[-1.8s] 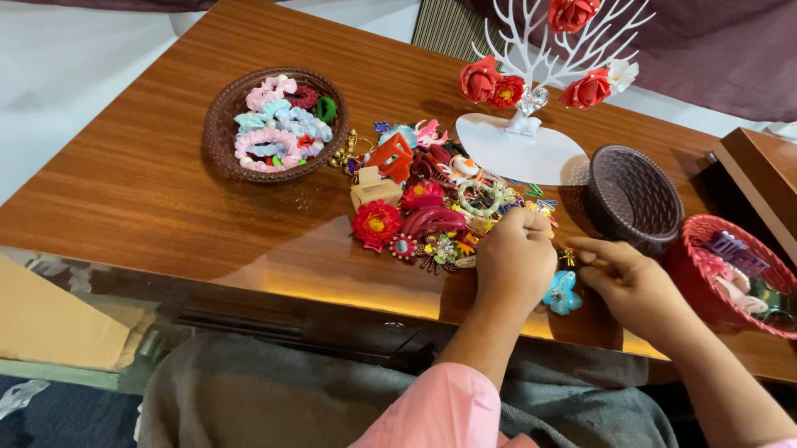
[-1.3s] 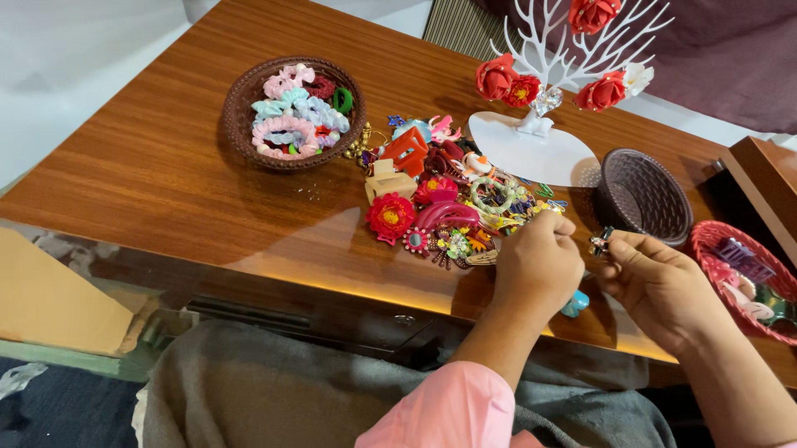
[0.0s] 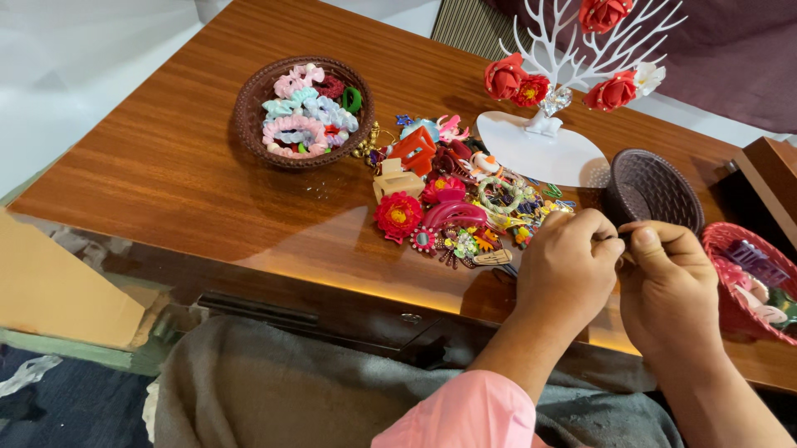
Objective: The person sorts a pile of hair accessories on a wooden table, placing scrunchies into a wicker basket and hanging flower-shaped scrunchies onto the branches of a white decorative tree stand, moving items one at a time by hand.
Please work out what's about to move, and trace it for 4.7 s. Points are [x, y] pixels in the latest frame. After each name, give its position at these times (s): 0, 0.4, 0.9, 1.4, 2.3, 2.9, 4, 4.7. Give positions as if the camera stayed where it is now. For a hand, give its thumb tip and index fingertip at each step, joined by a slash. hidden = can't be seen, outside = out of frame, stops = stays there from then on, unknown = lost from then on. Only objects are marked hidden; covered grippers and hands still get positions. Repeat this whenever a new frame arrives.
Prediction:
small black hair clip with gold ornament: [621, 234] [640, 231] [621, 219] [621, 217] [635, 215] [617, 217] [613, 222] [621, 250]
left hand: [619, 241]/[607, 241] [633, 239]/[627, 237] [608, 214]/[613, 201] [611, 222]/[610, 212] [623, 217]/[620, 222] [604, 217]/[599, 205] [589, 213]/[589, 208] [597, 229]/[593, 229]
right hand: [649, 233]/[638, 231] [665, 230]/[654, 227] [629, 238]/[635, 216] [628, 224]/[639, 230] [641, 236]/[653, 227] [639, 236]/[625, 244] [626, 237]/[608, 249] [642, 258]/[631, 289]

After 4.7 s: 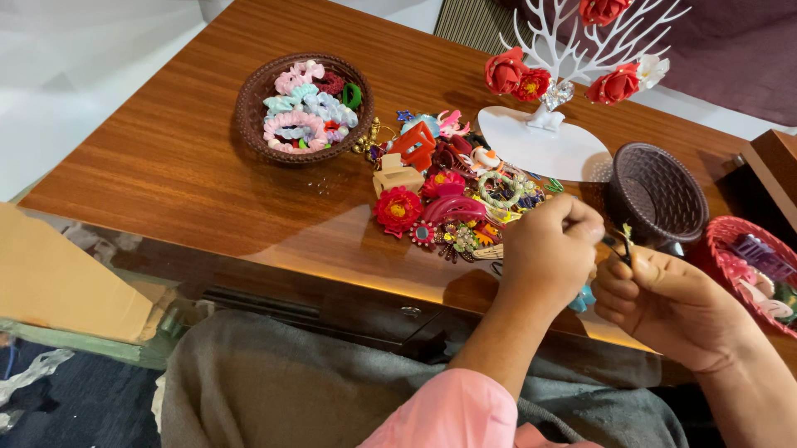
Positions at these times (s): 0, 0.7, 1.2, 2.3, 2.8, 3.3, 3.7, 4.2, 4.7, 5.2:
small black hair clip with gold ornament: [621, 243] [612, 233] [577, 246] hidden hidden hidden hidden hidden hidden hidden
blue flower hair clip: [583, 297] [583, 297] [583, 297] [591, 239] [583, 230] [578, 227] [587, 224] [561, 165] [576, 103] [595, 94]
left hand: [597, 222]/[594, 222] [561, 214]/[553, 233] [548, 229]/[550, 237] [573, 235]/[573, 244] [568, 216]/[567, 236] [561, 212]/[555, 231] [589, 211]/[567, 225] [556, 180]/[540, 191] [569, 133]/[543, 128] [553, 133]/[546, 125]
right hand: [643, 251]/[632, 282] [634, 243]/[612, 262] [607, 253]/[596, 274] [616, 264]/[589, 260] [615, 244]/[585, 240] [621, 243]/[587, 247] [607, 241]/[581, 244] [574, 200]/[555, 203] [566, 141]/[553, 134] [581, 108]/[570, 113]

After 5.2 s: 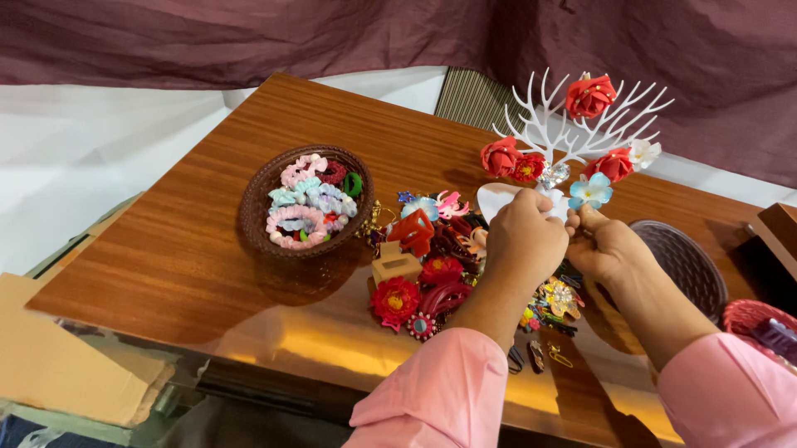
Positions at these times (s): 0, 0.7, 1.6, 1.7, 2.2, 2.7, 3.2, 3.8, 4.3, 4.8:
blue flower hair clip: [590, 192] [578, 172] [566, 163] [566, 163] [567, 163] [578, 175] stops
left hand: [554, 218]/[546, 209] [548, 217]/[548, 213] [545, 239]/[548, 223] [545, 239]/[546, 224] [544, 237]/[545, 222] [559, 240]/[563, 233] [539, 233]/[541, 233] [522, 233]/[525, 226] [526, 268]/[527, 253] [530, 312]/[533, 292]
right hand: [581, 189]/[570, 193] [571, 169]/[561, 175] [565, 163]/[553, 177] [566, 163]/[553, 175] [567, 160]/[555, 173] [538, 240]/[533, 225] [533, 235]/[531, 222] [555, 227]/[550, 223] [578, 283]/[561, 274] [605, 305]/[595, 291]

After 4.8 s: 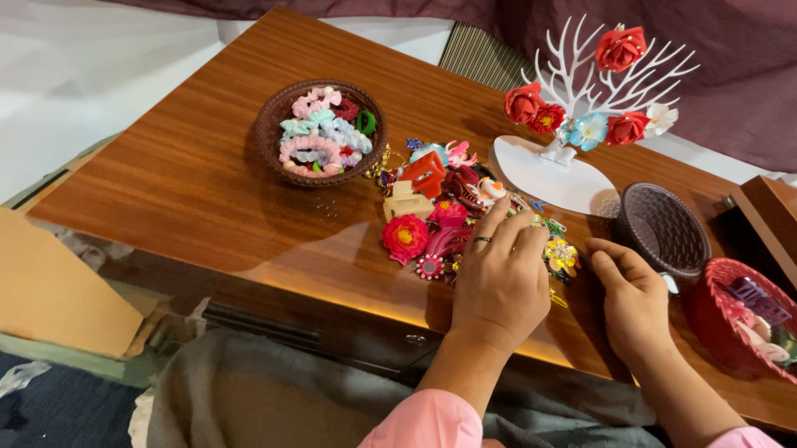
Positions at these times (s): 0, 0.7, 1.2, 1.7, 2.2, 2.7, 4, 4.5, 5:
magenta claw clip: [447, 241] [447, 241] [447, 241] [447, 241] [447, 241] [476, 236] [513, 243] [518, 239] [540, 240]
left hand: [536, 251]/[540, 231] [498, 275]/[500, 262] [491, 272]/[489, 245] [497, 279]/[496, 264] [493, 274]/[492, 255] [470, 250]/[460, 231] [526, 267]/[493, 230] [526, 266]/[495, 235] [527, 273]/[503, 248]
right hand: [597, 256]/[588, 244] [558, 258]/[571, 248] [570, 252]/[569, 251] [554, 260]/[557, 247] [540, 254]/[544, 234] [467, 242]/[479, 224] [533, 265]/[520, 241] [541, 259]/[526, 238] [570, 257]/[556, 239]

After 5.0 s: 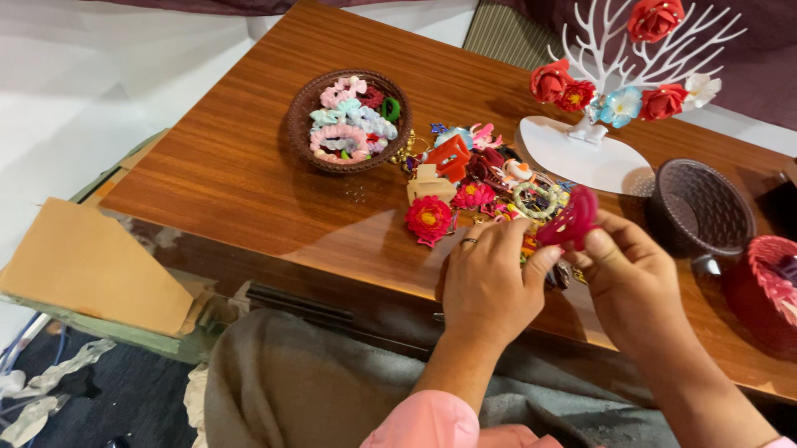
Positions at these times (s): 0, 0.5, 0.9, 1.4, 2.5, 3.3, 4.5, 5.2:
magenta claw clip: [569, 219] [771, 233] outside [780, 292] outside outside [756, 301] [737, 284]
red wicker basket: [766, 291] [766, 291] [766, 291] [766, 291] [766, 291] [766, 291] [766, 291] [783, 287]
left hand: [555, 251]/[530, 227] [622, 267]/[625, 248] [666, 303]/[666, 284] [648, 306]/[652, 287] [791, 267]/[768, 271] [781, 339]/[786, 317] [750, 295]/[750, 283] [724, 290]/[718, 275]
right hand: [600, 236]/[586, 217] outside outside outside outside/[778, 269] outside [755, 278]/[756, 273] [767, 275]/[748, 272]

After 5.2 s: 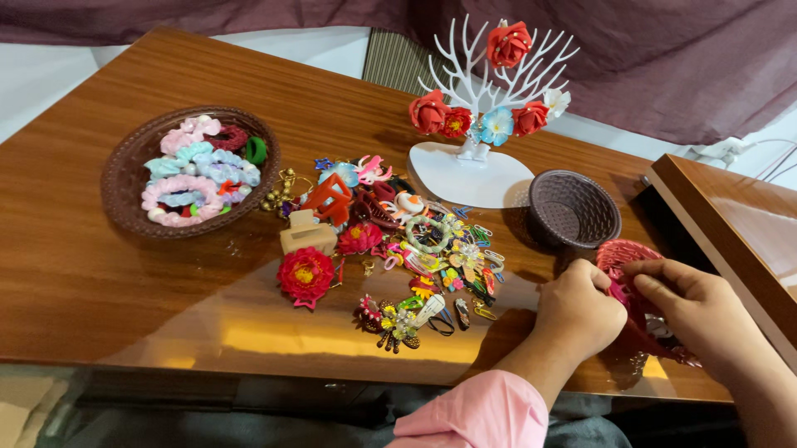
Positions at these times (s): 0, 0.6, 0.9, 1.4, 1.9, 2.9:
red wicker basket: [649, 301] [638, 296] [628, 296] [646, 303] stops
dark maroon claw clip: [372, 207] [372, 207] [372, 207] hidden hidden [473, 230]
left hand: [609, 298]/[603, 284] [595, 317]/[607, 287] [574, 287]/[582, 273] [408, 198]/[399, 190] [387, 199]/[382, 198] [476, 251]/[476, 253]
right hand: [641, 278]/[627, 276] [623, 281]/[617, 283] [623, 279]/[623, 271] [595, 257]/[592, 245] [563, 269]/[554, 257] [484, 279]/[509, 238]

